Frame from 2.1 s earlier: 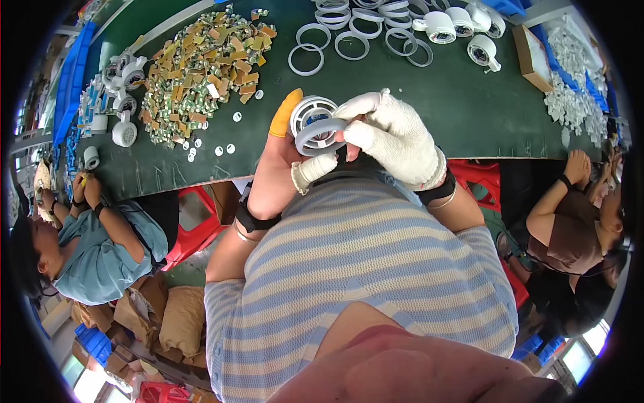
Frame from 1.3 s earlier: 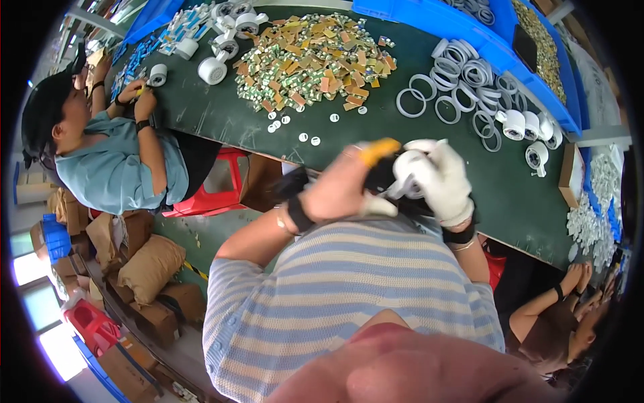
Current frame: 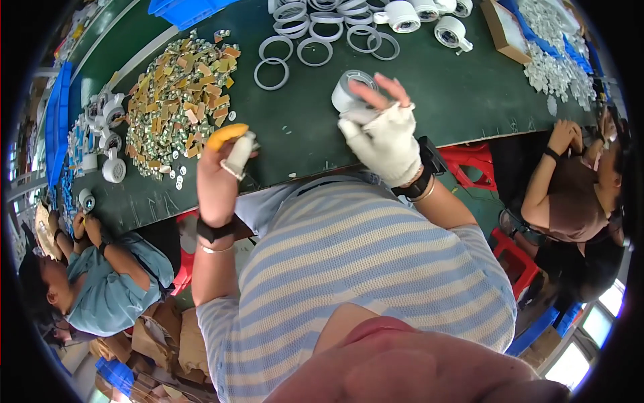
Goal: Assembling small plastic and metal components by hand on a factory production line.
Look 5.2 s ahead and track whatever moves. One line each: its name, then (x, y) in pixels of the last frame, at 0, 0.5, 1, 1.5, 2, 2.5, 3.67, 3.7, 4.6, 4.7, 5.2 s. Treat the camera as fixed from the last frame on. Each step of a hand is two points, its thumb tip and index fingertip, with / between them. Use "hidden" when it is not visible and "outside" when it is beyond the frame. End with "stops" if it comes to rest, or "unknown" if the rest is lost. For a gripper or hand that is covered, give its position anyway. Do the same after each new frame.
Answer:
white round fan housing: (353, 92) (335, 129) (333, 138) (329, 135) (314, 140) (159, 195) hidden hidden hidden hidden hidden
white round fan housing: (451, 32) (451, 32) (451, 32) (451, 32) (451, 32) (451, 32) (247, 136) (243, 136) (277, 117) (286, 118) (292, 125)
gray plastic ring: (315, 51) (315, 51) (315, 51) (315, 51) (315, 51) (315, 51) (315, 51) (314, 51) (304, 143) (296, 136) (295, 142)
small green circuit board: (252, 142) (309, 144) (316, 153) (308, 147) (308, 156) (124, 194) hidden hidden hidden hidden hidden
left hand: (246, 144)/(243, 127) (304, 156)/(299, 135) (310, 160)/(307, 147) (306, 159)/(305, 142) (304, 169)/(301, 155) (118, 205)/(110, 191) (224, 150)/(239, 115) (208, 151)/(238, 116) (238, 139)/(262, 105) (269, 158)/(271, 101) (306, 172)/(265, 104)
right hand: (345, 122)/(348, 115) (328, 147)/(329, 139) (330, 154)/(336, 148) (324, 150)/(324, 142) (321, 161)/(321, 151) (358, 134)/(347, 117) (312, 78)/(310, 65) (317, 66)/(318, 54) (334, 147)/(316, 145) (325, 141)/(307, 134) (326, 140)/(307, 130)

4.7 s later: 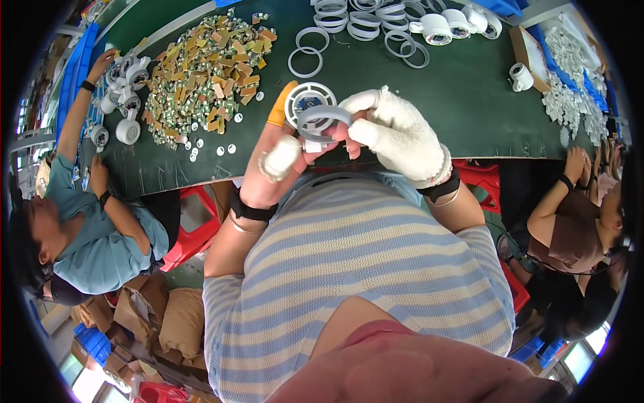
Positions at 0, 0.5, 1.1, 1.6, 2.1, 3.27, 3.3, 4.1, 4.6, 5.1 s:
white round fan housing: (310, 108) (314, 115) (328, 120) (307, 112) (314, 122) (298, 115) (298, 116) (293, 119) (295, 118) (304, 128)
gray plastic ring: (324, 123) (321, 128) (332, 130) (309, 128) (313, 134) (294, 132) (294, 133) (285, 135) (289, 134) (303, 135)
left hand: (297, 138)/(302, 87) (328, 159)/(295, 89) (337, 157)/(312, 96) (324, 156)/(281, 89) (328, 160)/(294, 99) (318, 157)/(271, 96) (317, 156)/(271, 97) (311, 155)/(266, 97) (316, 157)/(267, 101) (321, 163)/(284, 107)
right hand: (352, 130)/(335, 122) (353, 129)/(337, 118) (333, 127)/(323, 87) (339, 138)/(327, 109) (336, 125)/(333, 82) (332, 135)/(321, 111) (331, 134)/(320, 110) (323, 131)/(312, 114) (330, 133)/(318, 114) (325, 127)/(320, 94)

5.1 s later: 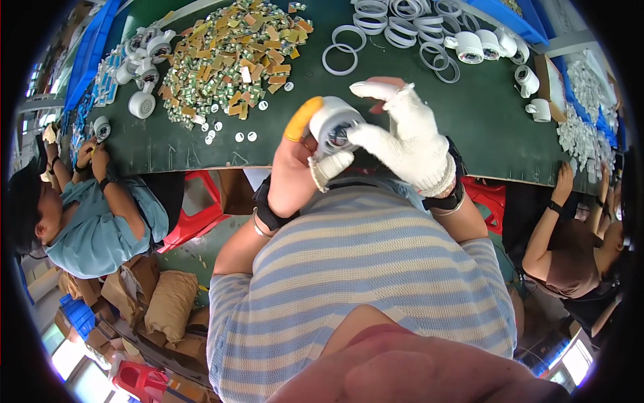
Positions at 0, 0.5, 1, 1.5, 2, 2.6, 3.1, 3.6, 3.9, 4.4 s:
white round fan housing: (335, 125) (377, 128) (402, 100) (385, 143) (390, 133) (375, 130) (152, 83) hidden hidden hidden
white round fan housing: (539, 110) (539, 110) (539, 110) (539, 110) (539, 110) (539, 110) (539, 110) (540, 113) (512, 90) (289, 109)
gray plastic ring: (343, 133) (385, 138) (404, 94) hidden hidden hidden hidden hidden hidden hidden
small green circuit board: hidden hidden hidden (357, 129) (360, 134) (360, 145) hidden hidden hidden hidden
left hand: (349, 163)/(319, 100) (337, 160)/(317, 108) (281, 102)/(272, 96) (349, 137)/(351, 119) (354, 144)/(354, 128) (355, 151)/(356, 140) (125, 94)/(121, 84) (179, 53)/(142, 35) (328, 117)/(319, 70) (277, 112)/(288, 94)
right hand: (361, 127)/(362, 94) (374, 115)/(371, 109) (383, 122)/(391, 111) (380, 136)/(379, 131) (377, 142)/(380, 132) (370, 151)/(377, 140) (422, 131)/(420, 116) (546, 112)/(553, 114) (506, 90)/(516, 84) (342, 79)/(341, 64)

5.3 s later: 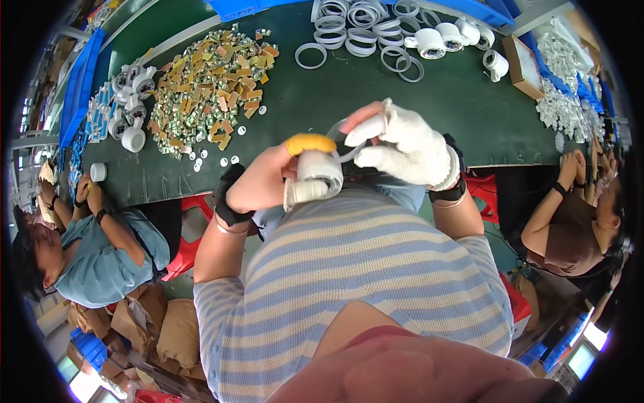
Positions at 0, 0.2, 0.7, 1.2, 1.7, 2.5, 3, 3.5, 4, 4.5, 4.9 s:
white round fan housing: (319, 173) (302, 113) (313, 126) (315, 130) (335, 147) (387, 111) (357, 156) (351, 157) (351, 159) (340, 145) (340, 148)
gray plastic ring: (345, 140) (344, 129) (324, 143) (327, 147) (337, 154) (386, 105) hidden hidden hidden hidden hidden
small green circuit board: hidden hidden hidden hidden hidden hidden (319, 133) (325, 152) (329, 157) (329, 158) (321, 154)
left hand: (323, 194)/(329, 146) (289, 134)/(290, 95) (329, 171)/(297, 100) (332, 176)/(299, 104) (348, 180)/(339, 128) (221, 145)/(220, 139) (314, 140)/(317, 123) (322, 161)/(322, 145) (326, 165)/(327, 151) (325, 167)/(324, 156) (315, 165)/(316, 152)
right hand: (362, 154)/(350, 133) (365, 134)/(356, 125) (351, 143)/(340, 131) (352, 146)/(339, 132) (328, 150)/(319, 118) (382, 122)/(389, 114) (363, 141)/(361, 136) (343, 151)/(346, 146) (344, 158)/(346, 153) (338, 163)/(342, 155) (336, 159)/(329, 141)

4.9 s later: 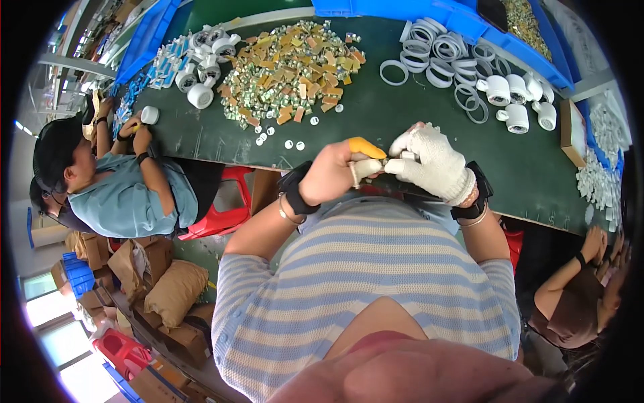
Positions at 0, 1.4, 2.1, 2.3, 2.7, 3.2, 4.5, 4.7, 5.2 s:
white round fan housing: (515, 118) (356, 132) (381, 152) (389, 128) (390, 136) (387, 138) (420, 154) (444, 144) (446, 132)
gray plastic ring: (393, 73) (390, 75) (416, 134) (402, 154) (397, 153) (393, 159) (426, 161) (446, 141) (449, 129)
left hand: (376, 170)/(380, 159) (340, 123)/(356, 115) (382, 168)/(393, 127) (376, 148)/(384, 108) (396, 182)/(380, 111) (393, 181)/(377, 110) (382, 177)/(374, 128) (304, 116)/(287, 115) (343, 120)/(349, 98)
right hand: (397, 171)/(395, 153) (383, 93)/(383, 66) (430, 162)/(429, 152) (427, 159)/(419, 148) (424, 159)/(415, 143) (419, 162)/(410, 145) (423, 133)/(417, 133) (439, 121)/(447, 117) (432, 151)/(436, 151)

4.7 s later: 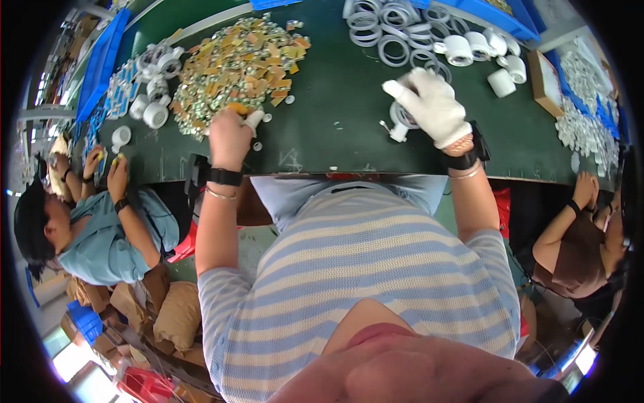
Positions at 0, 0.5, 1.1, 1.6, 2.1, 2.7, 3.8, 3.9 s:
white round fan housing: (406, 115) (407, 102) (406, 100) (372, 123) (376, 146) (381, 153) (318, 127) (292, 121)
gray plastic ring: (408, 112) (409, 99) (410, 92) (372, 115) hidden hidden hidden hidden
small green circuit board: hidden (300, 109) (341, 117) (361, 124) (349, 133) (356, 144) (279, 105) (249, 98)
left hand: (255, 118)/(238, 121) (291, 115)/(293, 91) (331, 121)/(332, 106) (345, 124)/(350, 116) (344, 142)/(341, 126) (353, 153)/(351, 138) (283, 119)/(277, 105) (247, 106)/(239, 94)
right hand: (394, 93)/(402, 87) (392, 126)/(397, 126) (403, 120)/(406, 124) (376, 134)/(377, 126) (370, 138)/(372, 131) (372, 144)/(376, 141) (373, 131)/(373, 101) (381, 131)/(382, 104)

